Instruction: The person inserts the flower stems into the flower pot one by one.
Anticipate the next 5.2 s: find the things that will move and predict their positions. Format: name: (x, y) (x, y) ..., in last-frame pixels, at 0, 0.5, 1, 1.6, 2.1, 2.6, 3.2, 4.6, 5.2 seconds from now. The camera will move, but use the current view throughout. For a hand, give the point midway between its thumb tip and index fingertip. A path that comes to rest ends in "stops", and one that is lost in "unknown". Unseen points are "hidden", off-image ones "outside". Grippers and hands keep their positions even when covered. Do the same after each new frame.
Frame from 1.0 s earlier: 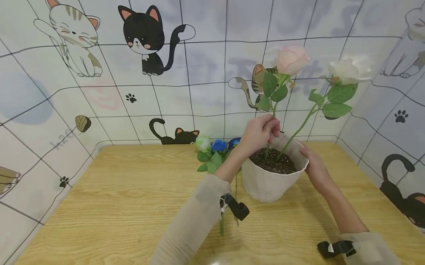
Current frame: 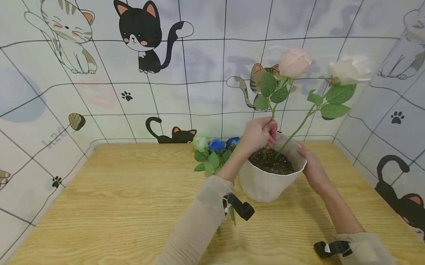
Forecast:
light green rose with stem: (213, 169) (213, 169) (213, 169) (213, 169) (213, 169) (213, 169) (213, 169) (213, 169) (215, 180)
left hand: (279, 128) (278, 127) (279, 124) (272, 118) (256, 121) (244, 127) (233, 143) (217, 180) (222, 193)

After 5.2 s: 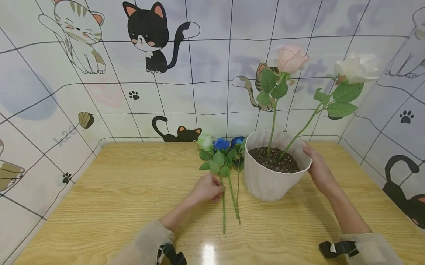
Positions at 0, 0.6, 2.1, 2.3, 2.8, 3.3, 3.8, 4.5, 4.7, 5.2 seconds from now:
light green rose with stem: (221, 176) (222, 175) (218, 174) (215, 173) (210, 163) (208, 145) (205, 136) (207, 123) (209, 119) (215, 104)
left hand: (227, 191) (226, 191) (223, 180) (223, 180) (220, 170) (220, 160) (219, 147) (223, 128) (225, 125) (238, 111)

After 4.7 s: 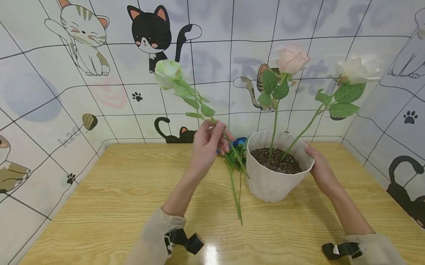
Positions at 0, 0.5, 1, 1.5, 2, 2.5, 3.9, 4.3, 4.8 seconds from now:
light green rose with stem: (212, 119) (219, 104) (233, 100) (245, 110) (255, 112) (259, 110) (265, 118) stops
left hand: (227, 126) (240, 112) (253, 111) (262, 121) (269, 127) (273, 127) (273, 136) (276, 138) (276, 135)

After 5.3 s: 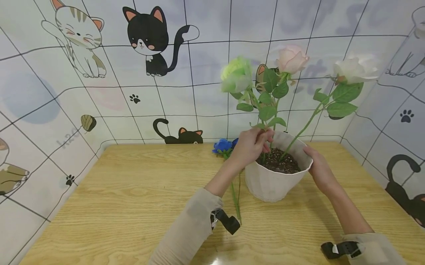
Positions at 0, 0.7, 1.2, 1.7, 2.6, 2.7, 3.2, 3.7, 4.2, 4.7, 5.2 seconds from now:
light green rose with stem: (261, 118) (266, 119) (268, 120) (272, 120) (270, 119) (270, 120) (266, 118) (265, 119) (268, 118) (268, 119) (264, 118)
left hand: (275, 136) (277, 138) (275, 139) (274, 140) (275, 128) (273, 126) (272, 137) (273, 138) (272, 137) (273, 138) (274, 133)

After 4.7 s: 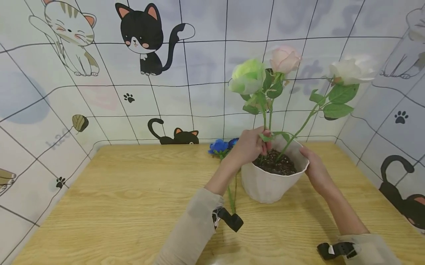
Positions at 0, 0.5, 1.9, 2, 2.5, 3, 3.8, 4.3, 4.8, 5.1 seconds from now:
light green rose with stem: (265, 119) (261, 119) (264, 119) (265, 120) (268, 120) (255, 119) (265, 119) (266, 119) (259, 119) (254, 119)
left hand: (270, 138) (271, 134) (270, 137) (270, 137) (271, 139) (267, 135) (273, 139) (269, 134) (265, 130) (263, 129)

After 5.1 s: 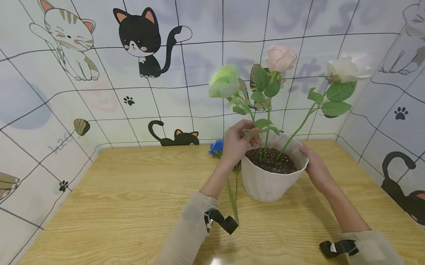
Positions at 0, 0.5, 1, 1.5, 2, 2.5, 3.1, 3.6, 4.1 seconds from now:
light green rose with stem: (253, 119) (253, 115) (260, 115) (257, 115) (262, 115) (250, 114) (264, 117) stops
left hand: (262, 129) (262, 126) (268, 131) (266, 131) (269, 131) (263, 130) (268, 134) (269, 138) (269, 139)

